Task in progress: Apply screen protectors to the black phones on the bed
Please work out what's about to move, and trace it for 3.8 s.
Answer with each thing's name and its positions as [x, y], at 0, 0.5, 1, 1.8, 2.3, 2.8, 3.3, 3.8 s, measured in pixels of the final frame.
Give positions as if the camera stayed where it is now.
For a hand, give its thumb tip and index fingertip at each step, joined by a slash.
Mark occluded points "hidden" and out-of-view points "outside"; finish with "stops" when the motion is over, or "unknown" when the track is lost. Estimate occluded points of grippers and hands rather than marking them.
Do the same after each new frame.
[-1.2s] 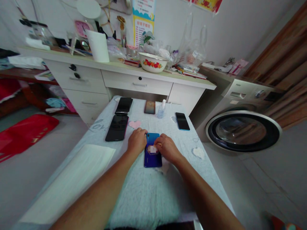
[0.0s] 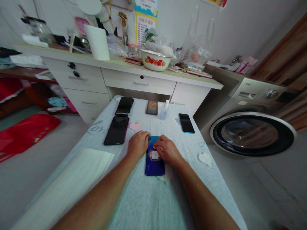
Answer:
small orange wipe: [155, 148] [154, 146] [153, 144] hidden hidden hidden [150, 140] hidden
left hand: [147, 137]/[150, 136] [148, 137]/[151, 136] [146, 136]/[151, 135] [144, 135]/[149, 133] [144, 134]/[148, 131] [141, 134]/[146, 129] stops
right hand: [157, 147]/[152, 148] [161, 137]/[157, 138] [155, 144]/[151, 145] [153, 138]/[150, 139] [150, 135]/[148, 136] [154, 135]/[152, 136] [152, 138]/[148, 140] [150, 135]/[148, 137]

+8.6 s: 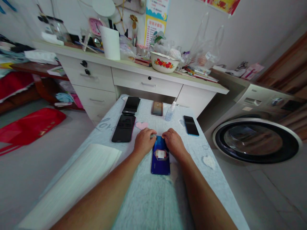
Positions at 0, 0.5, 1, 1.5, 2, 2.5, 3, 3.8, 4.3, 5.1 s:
right hand: [165, 136]/[162, 137] [165, 138]/[162, 139] [164, 141]/[159, 143] [161, 137]/[159, 139] [162, 143]/[158, 145] [163, 138]/[161, 140] [164, 140]/[161, 142] [164, 136]/[161, 137] [162, 141]/[158, 143] [162, 137]/[160, 138]

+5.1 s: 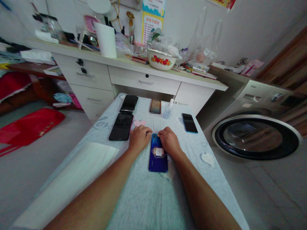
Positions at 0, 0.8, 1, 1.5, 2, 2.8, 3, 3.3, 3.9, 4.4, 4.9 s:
right hand: [160, 134]/[158, 136] [159, 140]/[156, 142] [158, 139]/[155, 141] [158, 135]/[156, 137] [162, 134]/[159, 135] [158, 136]/[154, 138] [157, 138]/[154, 140] [158, 140]/[154, 142] [158, 134]/[156, 136] [163, 134]/[160, 135] [162, 134]/[160, 135]

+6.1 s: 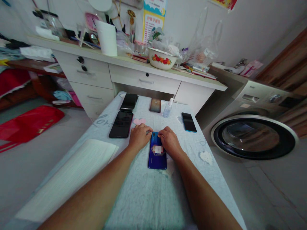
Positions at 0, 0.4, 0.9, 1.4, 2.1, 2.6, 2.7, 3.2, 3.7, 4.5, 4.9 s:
small orange wipe: hidden hidden [157, 143] [157, 142] [158, 139] [157, 144] [157, 144] [160, 140] [159, 141] [159, 141] [160, 137]
right hand: [160, 135]/[158, 136] [161, 136]/[158, 138] [160, 142]/[156, 144] [159, 140]/[155, 142] [160, 137]/[157, 138] [159, 143]/[156, 145] [158, 142]/[156, 145] [161, 138]/[158, 139] [161, 140]/[158, 141] [161, 140]/[158, 141] [161, 135]/[159, 136]

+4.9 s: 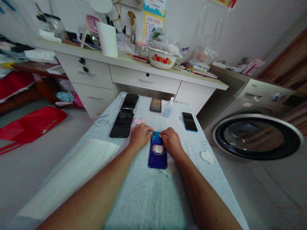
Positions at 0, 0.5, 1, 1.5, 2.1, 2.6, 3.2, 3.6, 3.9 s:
small orange wipe: [161, 136] [161, 135] [158, 138] [162, 134] [164, 142] [164, 147] [162, 141] [161, 146] [162, 149]
right hand: [162, 135]/[159, 136] [162, 134]/[159, 135] [159, 138]/[156, 139] [164, 133]/[161, 134] [165, 141]/[163, 141] [166, 146]/[164, 147] [163, 139]/[161, 141] [164, 145]/[161, 147] [165, 147]/[162, 149]

